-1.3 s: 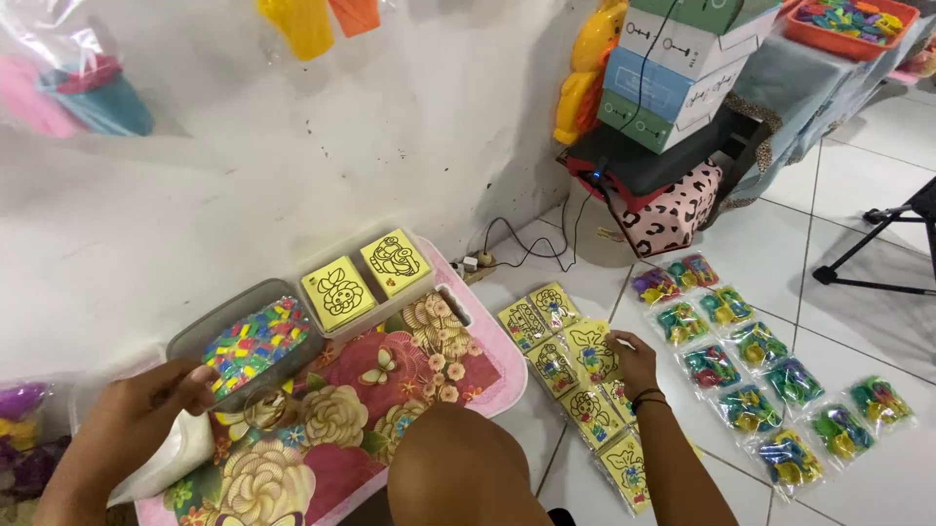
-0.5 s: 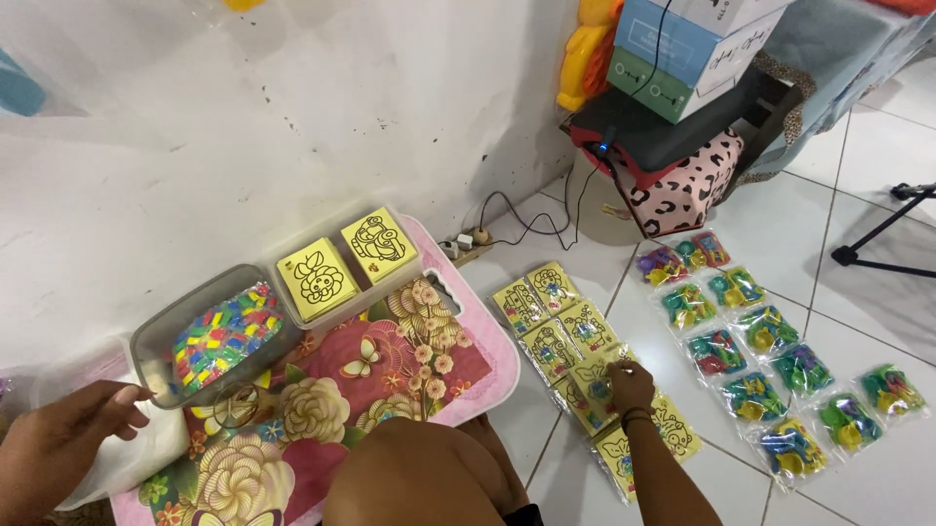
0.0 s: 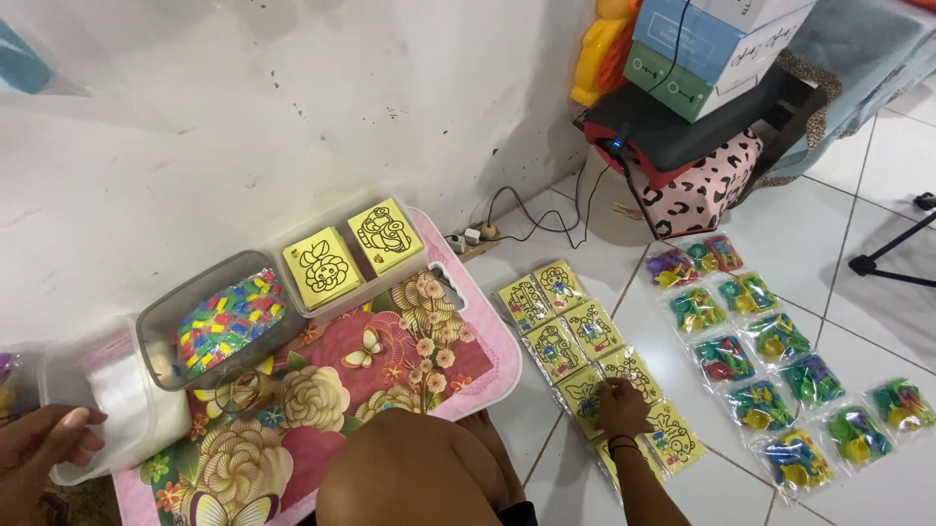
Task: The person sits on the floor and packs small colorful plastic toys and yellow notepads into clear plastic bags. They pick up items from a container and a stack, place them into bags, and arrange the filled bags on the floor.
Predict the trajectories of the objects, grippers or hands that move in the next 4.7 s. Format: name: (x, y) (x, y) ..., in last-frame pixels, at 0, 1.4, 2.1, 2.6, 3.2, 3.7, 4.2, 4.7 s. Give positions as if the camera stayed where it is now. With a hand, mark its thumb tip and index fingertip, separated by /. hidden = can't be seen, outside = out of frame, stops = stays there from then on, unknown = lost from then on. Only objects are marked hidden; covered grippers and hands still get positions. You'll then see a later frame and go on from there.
clear plastic bag: hidden hidden hidden hidden hidden (153, 368) (125, 349) (191, 336)
left hand: (71, 415)/(96, 425) (125, 412)/(133, 413) (57, 407)/(80, 413) (153, 413)/(161, 400) (171, 415)/(191, 396) (176, 403)/(178, 400) (70, 373)/(85, 371) (164, 411)/(188, 371)
right hand: (600, 381)/(605, 381) (587, 330)/(597, 307) (223, 386)/(219, 370) (231, 353)/(257, 339) (276, 408)/(293, 381) (283, 413)/(317, 389) (202, 357)/(228, 360) (222, 301)/(222, 298)

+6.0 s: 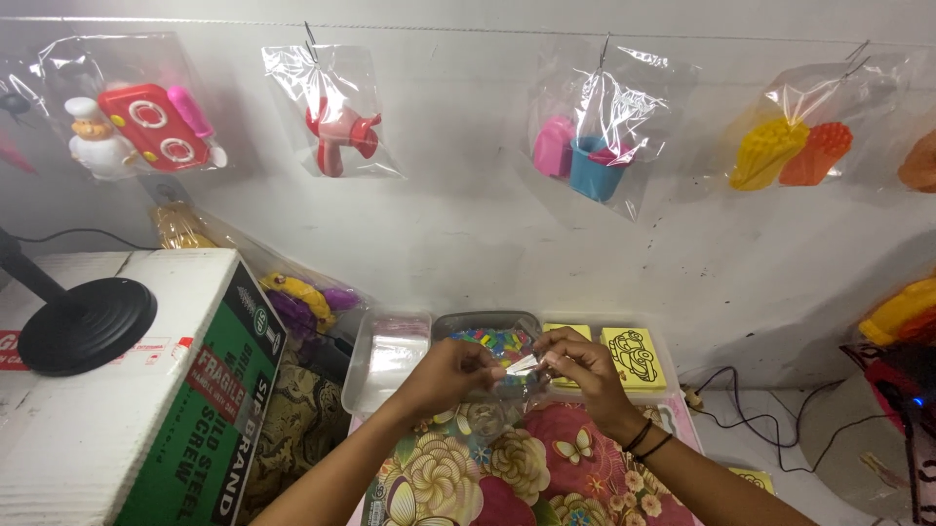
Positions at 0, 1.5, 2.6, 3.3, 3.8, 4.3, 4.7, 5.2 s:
yellow card with car drawing: (633, 357) (633, 357) (633, 357) (633, 357) (623, 346) (626, 345) (629, 360) (565, 349)
clear plastic bag: (502, 397) (497, 400) (505, 417) (513, 409) (509, 388) stops
left hand: (501, 378)/(495, 386) (483, 390)/(473, 402) (504, 401)/(493, 402) (503, 386)/(487, 405) (495, 377)/(476, 396) (490, 379)/(473, 398) stops
right hand: (552, 361)/(538, 369) (538, 363)/(533, 372) (536, 376)/(503, 373) (591, 346)/(589, 333) (606, 376)/(620, 372) (615, 371)/(622, 370) (645, 347)/(634, 342) (591, 344)/(563, 315)

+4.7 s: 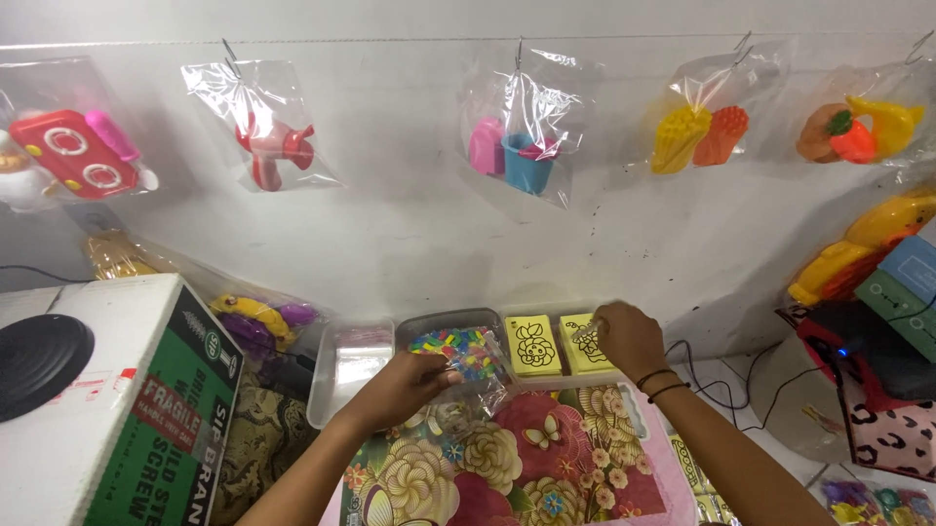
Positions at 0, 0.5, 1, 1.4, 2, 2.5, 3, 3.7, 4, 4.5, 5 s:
yellow card with car drawing: (585, 340) (478, 341) (463, 355) (488, 331) (494, 321) (479, 351) (448, 339) (425, 383) (402, 395) (382, 412) (383, 418)
left hand: (452, 375)/(439, 393) (456, 376)/(441, 389) (450, 372)/(445, 382) (448, 374)/(447, 378) (467, 376)/(462, 379) (477, 380)/(477, 387) (465, 364)/(467, 370) (461, 362)/(459, 372) stops
right hand: (606, 327)/(596, 324) (552, 329)/(523, 305) (537, 325)/(532, 305) (541, 323)/(537, 298) (523, 336)/(521, 302) (516, 342)/(504, 315) (522, 326)/(517, 304) (510, 345)/(498, 326) (498, 368)/(487, 335) (496, 368)/(483, 355) (502, 357)/(490, 353)

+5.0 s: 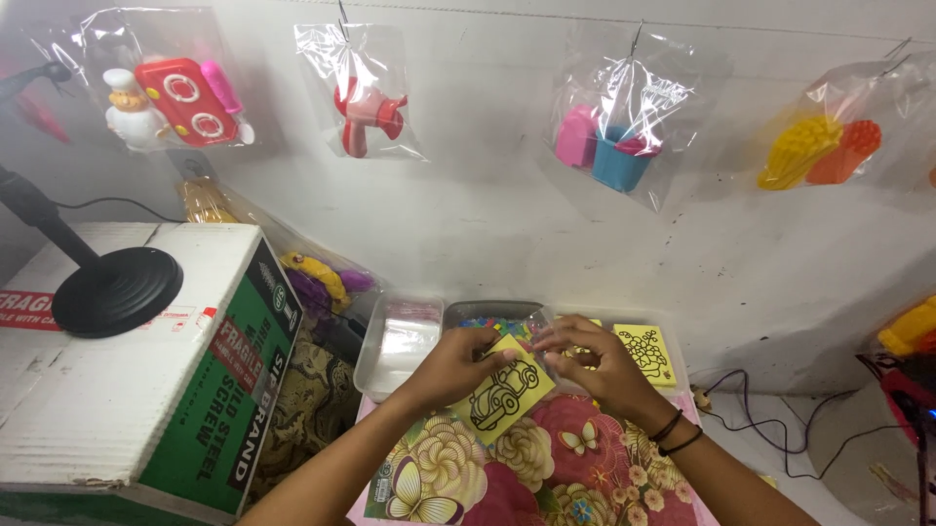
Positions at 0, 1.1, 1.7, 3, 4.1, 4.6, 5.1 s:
yellow card with car drawing: (502, 390) (487, 354) (468, 326) (463, 336) (474, 348) (494, 366) (510, 388)
clear plastic bag: (506, 383) (494, 344) (473, 311) (470, 319) (479, 335) (503, 358) (517, 382)
small strip of colorful packets: hidden hidden hidden (515, 337) (530, 341) (569, 315) (536, 342)
left hand: (509, 354)/(504, 365) (490, 357)/(485, 337) (468, 323)/(459, 307) (463, 328)/(458, 308) (474, 336)/(471, 322) (496, 360)/(489, 338) (514, 368)/(509, 368)
right hand: (550, 355)/(536, 349) (566, 323)/(556, 324) (520, 368)/(522, 361) (488, 368)/(501, 372) (541, 333)/(542, 324) (583, 318)/(587, 312) (558, 349)/(563, 335)

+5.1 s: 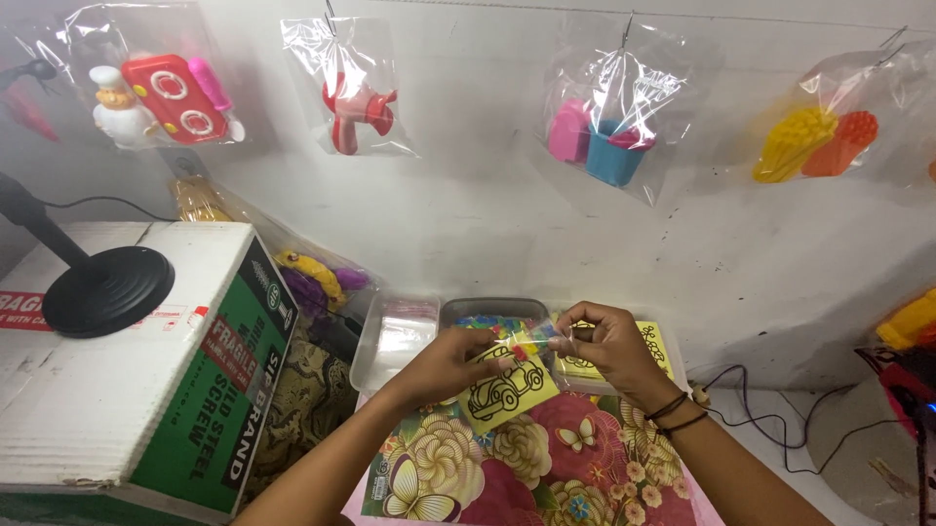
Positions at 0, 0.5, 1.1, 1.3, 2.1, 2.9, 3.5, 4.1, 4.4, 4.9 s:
yellow card with car drawing: (506, 386) (499, 396) (508, 395) (509, 397) (515, 405) (515, 402) (506, 372) (502, 346) stops
clear plastic bag: (513, 380) (511, 386) (518, 389) (521, 390) (527, 398) (527, 397) (518, 368) (513, 338) stops
small strip of colorful packets: (532, 339) (516, 355) (512, 362) (511, 365) (500, 369) (497, 368) (488, 341) (470, 326) stops
left hand: (509, 365)/(505, 365) (501, 379)/(496, 382) (495, 383)/(496, 369) (496, 385)/(497, 369) (500, 389)/(503, 376) (499, 390)/(504, 376) (491, 361)/(492, 347) (484, 338)/(480, 329) (486, 343)/(483, 335) (485, 344)/(481, 340)
right hand: (554, 345)/(559, 332) (529, 361)/(531, 326) (523, 373)/(531, 367) (525, 367)/(520, 360) (522, 372)/(531, 370) (518, 374)/(519, 374) (544, 333)/(536, 352) (516, 421)/(502, 398) (513, 424)/(502, 412) (501, 418)/(494, 414)

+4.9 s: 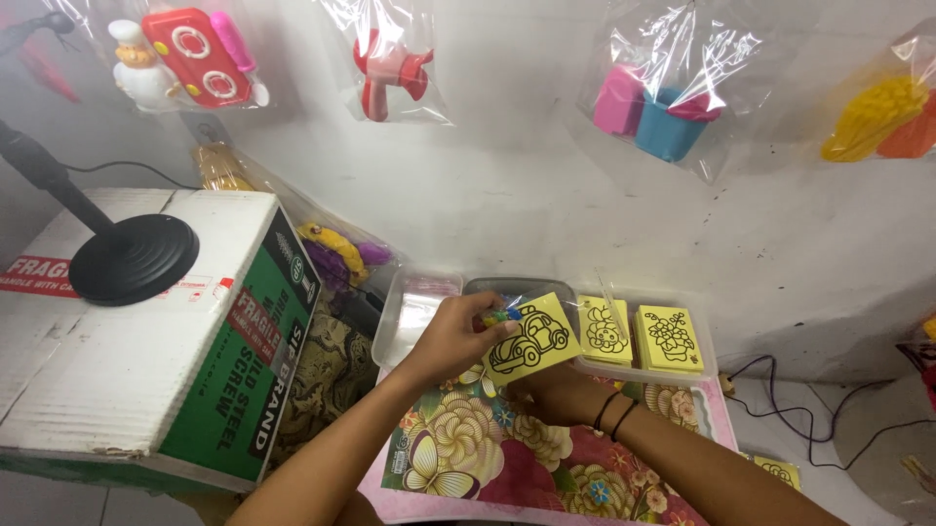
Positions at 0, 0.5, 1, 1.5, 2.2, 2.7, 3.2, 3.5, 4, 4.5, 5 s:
yellow card with car drawing: (529, 339) (529, 340) (531, 341) (531, 342) (525, 341) (532, 361) (543, 373) (544, 371) (518, 352) (504, 343) (497, 351)
clear plastic bag: (541, 332) (541, 333) (543, 334) (543, 334) (538, 334) (547, 354) (557, 366) (557, 364) (532, 348) (518, 336) (512, 344)
small strip of colorful packets: (500, 316) (501, 316) (503, 317) (503, 317) (497, 318) (508, 331) (518, 342) (518, 343) (492, 330) (476, 325) (471, 333)
left hand: (513, 331)/(508, 326) (514, 332)/(511, 323) (517, 333)/(514, 322) (517, 333)/(512, 322) (510, 332)/(509, 322) (518, 348)/(516, 340) (526, 359)/(526, 350) (529, 374)/(526, 348) (511, 357)/(504, 333) (499, 349)/(485, 322) (491, 359)/(479, 334)
right hand: (522, 404)/(514, 400) (534, 409)/(524, 391) (533, 406)/(521, 391) (532, 394)/(542, 388) (637, 291)/(627, 290) (613, 325)/(606, 324) (588, 352)/(583, 343) (590, 351)/(587, 340) (612, 324)/(609, 315) (587, 394)/(588, 391) (583, 399)/(583, 395)

